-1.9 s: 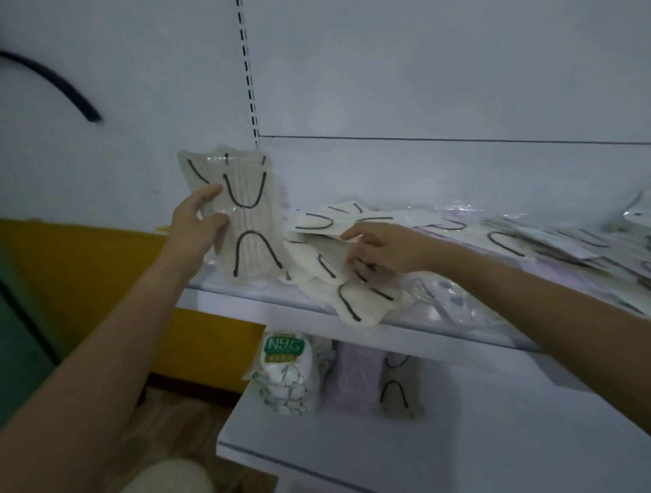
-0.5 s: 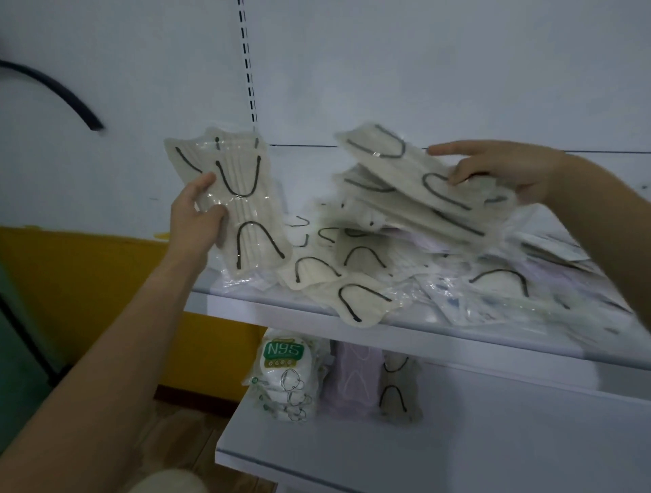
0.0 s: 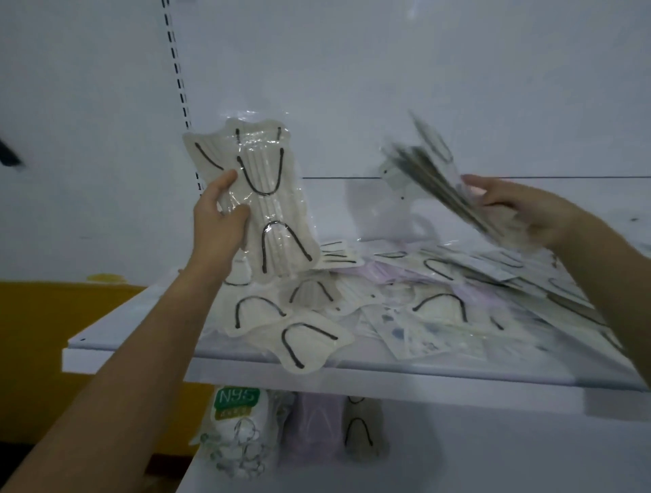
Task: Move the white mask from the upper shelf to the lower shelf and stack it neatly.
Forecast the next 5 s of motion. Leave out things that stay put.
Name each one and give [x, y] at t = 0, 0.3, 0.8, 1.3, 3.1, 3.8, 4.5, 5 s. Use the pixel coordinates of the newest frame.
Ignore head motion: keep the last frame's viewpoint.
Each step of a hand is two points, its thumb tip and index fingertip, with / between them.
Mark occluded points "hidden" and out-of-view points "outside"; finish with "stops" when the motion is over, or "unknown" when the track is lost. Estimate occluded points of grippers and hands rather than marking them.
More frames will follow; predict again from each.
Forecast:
stack of wrapped white masks: [260, 198] [297, 216] [322, 234] [335, 233] [334, 269] [327, 242] [306, 232] [248, 228]
bunch of white masks with black loops: [453, 188] [410, 280] [420, 271] [412, 292] [422, 222] [472, 202] hidden hidden
left hand: [240, 207]/[231, 173] [282, 215]/[275, 185] [306, 232]/[305, 205] [324, 231]/[314, 204] [333, 233]/[340, 237] [331, 235]/[326, 213] [299, 228]/[289, 200] [236, 229]/[231, 207]
right hand: [466, 205]/[449, 186] [436, 261]/[441, 239] [424, 242]/[420, 214] [398, 225]/[419, 203] [428, 201]/[427, 174] [478, 189]/[475, 165] [361, 265]/[387, 234] [301, 274]/[341, 237]

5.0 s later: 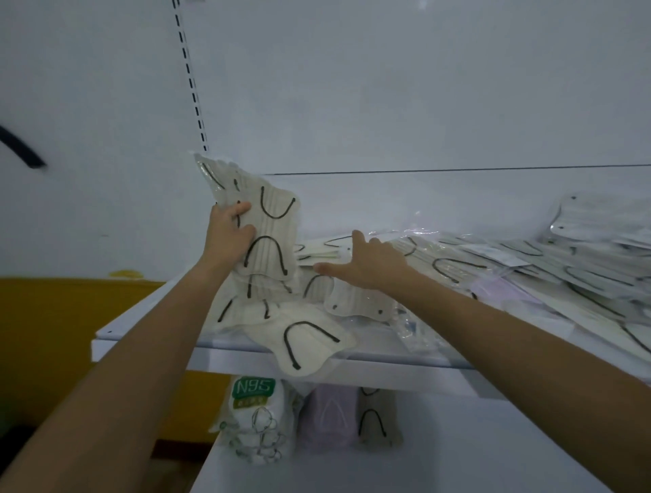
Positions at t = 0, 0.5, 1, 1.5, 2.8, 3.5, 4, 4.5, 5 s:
stack of wrapped white masks: [261, 224] [262, 216] [331, 214] outside [378, 405] [390, 427] stops
stack of wrapped white masks: hidden hidden hidden hidden hidden hidden hidden [447, 267] [456, 246]
left hand: [251, 225]/[245, 203] [253, 204]/[249, 191] [310, 225]/[264, 152] outside/[455, 438] [391, 464]/[377, 429] outside/[373, 454] [459, 482]/[448, 416] [396, 266]/[400, 255] [426, 268]/[413, 242]
right hand: [314, 268]/[354, 232] [358, 189]/[366, 173] [348, 210]/[393, 154] outside/[603, 422] [395, 425]/[387, 425] outside/[448, 486] [572, 470]/[533, 408] [484, 249]/[474, 231] [481, 255]/[472, 226]

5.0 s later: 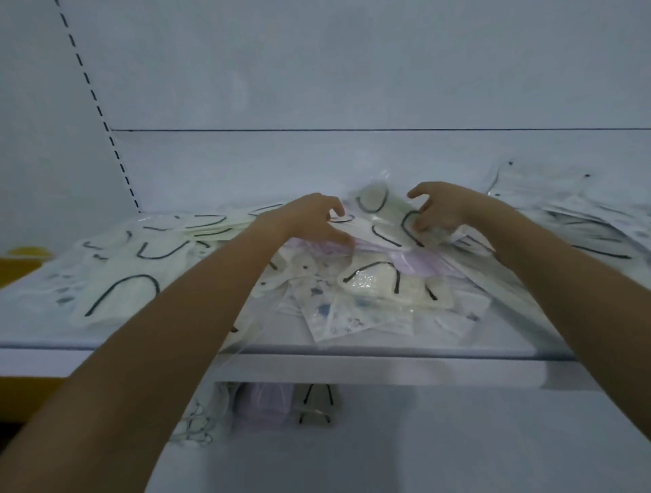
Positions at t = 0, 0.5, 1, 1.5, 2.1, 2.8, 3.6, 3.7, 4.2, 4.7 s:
stack of wrapped white masks: [389, 215] [347, 161] [352, 175] [317, 176] [364, 150] [315, 124] [445, 168] [437, 167] [442, 165] [432, 171]
white mask with black loops: hidden hidden hidden hidden hidden hidden [544, 225] [557, 195] [573, 218] [598, 171]
left hand: [353, 240]/[343, 211] [337, 172]/[336, 139] [341, 186]/[345, 161] [307, 185]/[304, 159] [363, 174]/[354, 157] [321, 117]/[300, 115] [445, 187]/[427, 162] [443, 182]/[422, 166] [446, 177]/[423, 150] [437, 181]/[415, 156]
right hand: [413, 225]/[407, 193] [401, 180]/[407, 164] [429, 220]/[424, 196] [415, 224]/[402, 198] [391, 103]/[414, 88] [429, 123]/[439, 98] [583, 227]/[563, 190] [603, 201]/[583, 165] [589, 227]/[583, 198] [624, 179]/[626, 132]

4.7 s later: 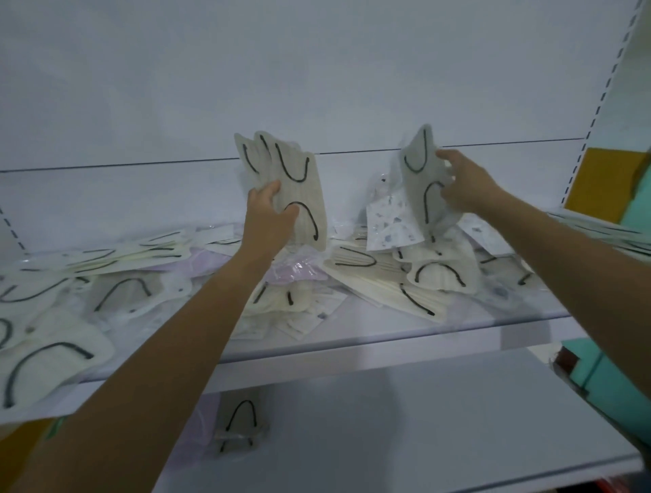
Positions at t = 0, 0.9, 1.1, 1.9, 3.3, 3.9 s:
stack of wrapped white masks: [289, 191] [286, 196] [266, 189] [281, 183] [244, 395] [240, 396]
left hand: [293, 200]/[278, 179] [285, 218]/[268, 182] [266, 207]/[246, 179] [295, 200]/[264, 175] [215, 433]/[224, 428] [199, 433]/[194, 424]
right hand: [442, 187]/[441, 150] [386, 265]/[372, 240] [384, 276]/[361, 235] [329, 182]/[343, 158] [264, 420]/[265, 393] [251, 417]/[252, 400]

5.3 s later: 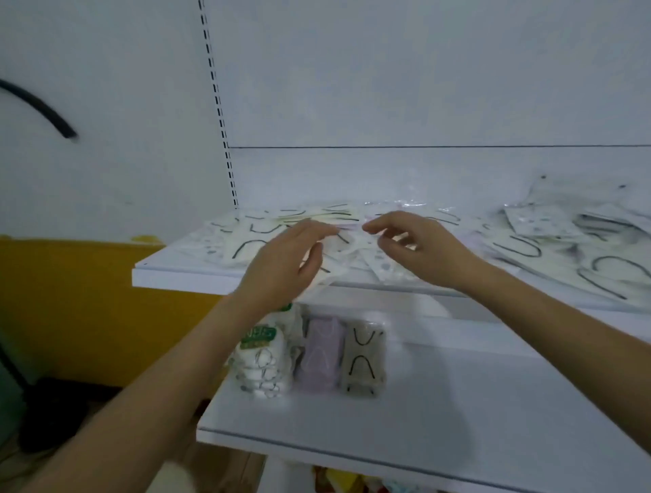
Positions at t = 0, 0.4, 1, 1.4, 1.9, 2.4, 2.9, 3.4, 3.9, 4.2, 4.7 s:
stack of wrapped white masks: hidden [327, 246] [283, 203] [282, 167] [446, 205] [635, 196] outside outside outside outside outside
left hand: [319, 242]/[334, 230] [336, 236]/[308, 218] [284, 196]/[284, 180] [276, 168]/[276, 152] [444, 203]/[437, 182] [627, 187]/[616, 167] outside outside outside outside outside
right hand: [377, 239]/[359, 231] [352, 222]/[338, 217] [365, 222]/[362, 218] [396, 156]/[390, 153] [642, 229]/[631, 224] outside outside outside outside outside outside

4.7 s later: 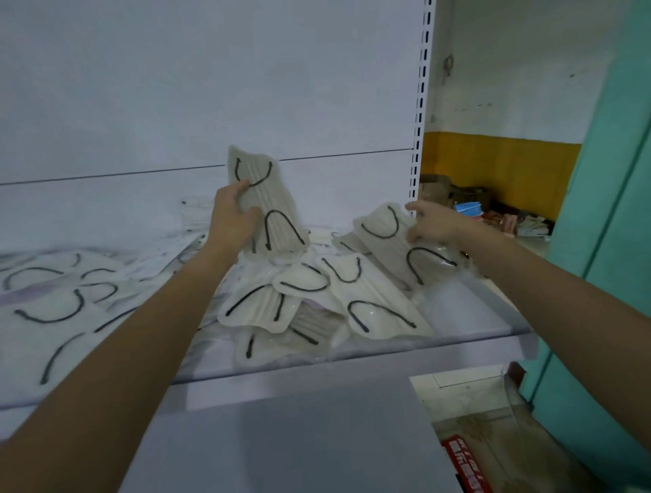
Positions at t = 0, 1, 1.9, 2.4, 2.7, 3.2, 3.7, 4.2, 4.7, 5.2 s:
stack of wrapped white masks: [264, 203] [241, 191] [167, 265] [135, 454] [125, 492] outside outside outside [18, 436] [35, 434]
left hand: [255, 209]/[247, 181] [222, 210]/[195, 178] [141, 296]/[86, 250] outside/[75, 447] outside/[82, 481] outside outside outside outside outside/[7, 461]
right hand: [406, 237]/[405, 204] [314, 254]/[341, 204] [318, 397]/[284, 345] [309, 376]/[324, 313] [279, 439]/[294, 383] outside outside outside [19, 467]/[55, 429] [39, 458]/[74, 424]

